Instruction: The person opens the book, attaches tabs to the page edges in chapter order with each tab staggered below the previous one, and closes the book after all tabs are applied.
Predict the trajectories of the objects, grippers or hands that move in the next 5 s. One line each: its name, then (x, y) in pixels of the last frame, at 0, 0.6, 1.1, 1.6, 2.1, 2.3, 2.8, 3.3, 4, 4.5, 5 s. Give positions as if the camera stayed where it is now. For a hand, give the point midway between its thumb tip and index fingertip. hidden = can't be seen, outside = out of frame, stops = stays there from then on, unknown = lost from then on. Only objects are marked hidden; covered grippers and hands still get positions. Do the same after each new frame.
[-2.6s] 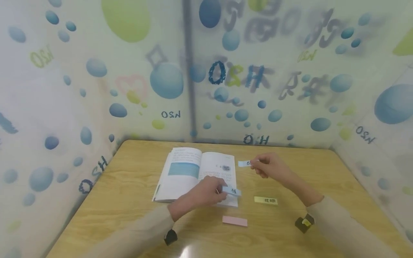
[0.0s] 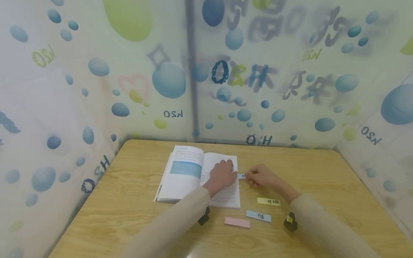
left hand: (230, 171) (229, 171) (226, 177) (215, 192) (208, 194) (207, 196) (210, 196) (218, 195) (212, 181) (187, 162) (186, 173)
right hand: (243, 178) (244, 179) (248, 173) (232, 170) (223, 199) (226, 201) (227, 200) (227, 192) (229, 174) (235, 178) (224, 195)

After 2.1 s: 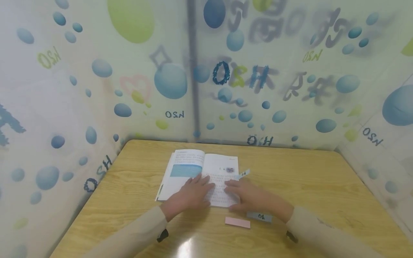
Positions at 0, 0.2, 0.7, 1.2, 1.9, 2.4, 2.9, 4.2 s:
left hand: (209, 194) (207, 196) (211, 196) (218, 195) (212, 181) (189, 162) (187, 173) (218, 190)
right hand: (224, 199) (226, 201) (228, 200) (228, 192) (230, 175) (236, 178) (225, 195) (225, 199)

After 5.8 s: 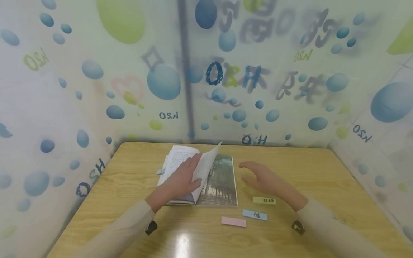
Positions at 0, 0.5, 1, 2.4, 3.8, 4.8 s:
left hand: (197, 166) (183, 165) (186, 185) (212, 190) (193, 165) (183, 176)
right hand: (237, 172) (226, 187) (220, 196) (222, 196) (239, 173) (219, 198)

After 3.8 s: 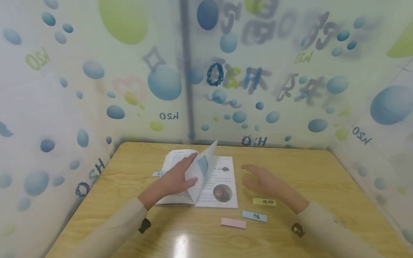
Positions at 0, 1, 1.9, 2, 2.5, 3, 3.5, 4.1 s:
yellow sticky tab pad: (264, 202) (264, 202) (264, 202) (264, 202) (264, 202) (263, 198) (244, 186) (228, 185)
left hand: (193, 166) (183, 176) (199, 187) (199, 187) unknown
right hand: (239, 174) (219, 198) (222, 198) (228, 194) (250, 194) (260, 202) (241, 189) (225, 188)

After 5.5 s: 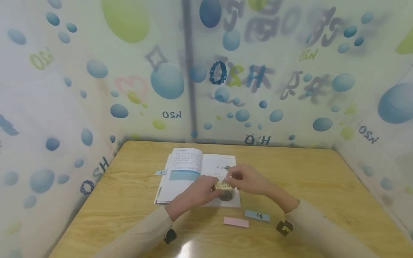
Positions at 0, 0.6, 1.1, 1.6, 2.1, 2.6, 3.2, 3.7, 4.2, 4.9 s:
yellow sticky tab pad: (223, 186) (210, 202) (208, 210) (208, 215) stops
single yellow sticky tab: (223, 183) (238, 173) (242, 176) (240, 178) (241, 179) (240, 180) (240, 180) (242, 181) (243, 182) (245, 182)
left hand: (217, 192) (203, 207) (200, 216) (199, 218) (205, 203) (223, 183) (228, 172) (230, 174) (228, 179) (203, 196)
right hand: (222, 184) (243, 173) (245, 177) (244, 179) (244, 179) (244, 180) (244, 181) (244, 182) (248, 175) (224, 204)

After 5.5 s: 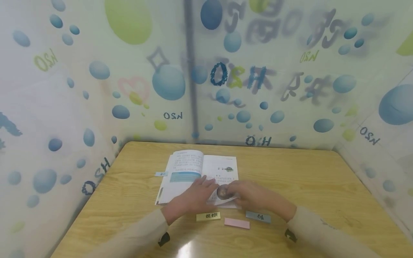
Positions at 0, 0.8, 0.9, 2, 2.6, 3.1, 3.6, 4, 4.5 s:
green-covered paperback book: (201, 180) (201, 180) (201, 180) (202, 178) (220, 176) stops
left hand: (215, 197) (202, 198) (196, 197) (173, 181) (226, 180) (233, 190) (227, 192) (223, 195) (215, 183)
right hand: (226, 199) (226, 204) (226, 205) (227, 205) (242, 193) (252, 193) (250, 194) stops

